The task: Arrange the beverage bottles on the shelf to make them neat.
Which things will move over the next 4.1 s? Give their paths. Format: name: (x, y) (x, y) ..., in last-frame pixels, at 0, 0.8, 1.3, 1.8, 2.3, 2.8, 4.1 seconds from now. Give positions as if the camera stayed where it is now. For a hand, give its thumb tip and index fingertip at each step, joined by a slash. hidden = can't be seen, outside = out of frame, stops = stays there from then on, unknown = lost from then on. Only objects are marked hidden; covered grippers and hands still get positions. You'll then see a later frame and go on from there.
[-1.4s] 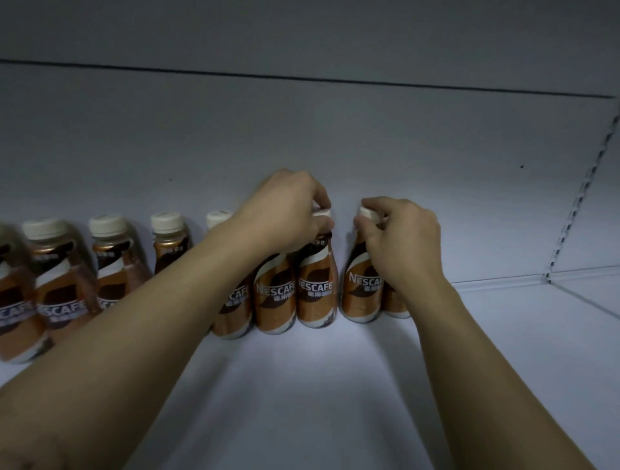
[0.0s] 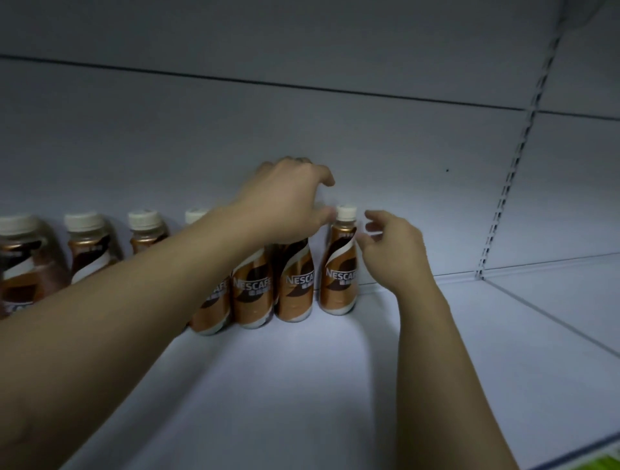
left hand: (338, 205)/(335, 173) (349, 214)/(341, 199) (244, 234)/(243, 193) (254, 237)/(260, 189) (251, 247)/(259, 206) (251, 254)/(259, 190) (263, 293)/(284, 236)
right hand: (358, 230)/(366, 209) (333, 261)/(341, 243) (315, 237)/(347, 185) (308, 210)/(293, 183) (292, 219)/(290, 204) (333, 238)/(383, 194) (305, 295)/(365, 245)

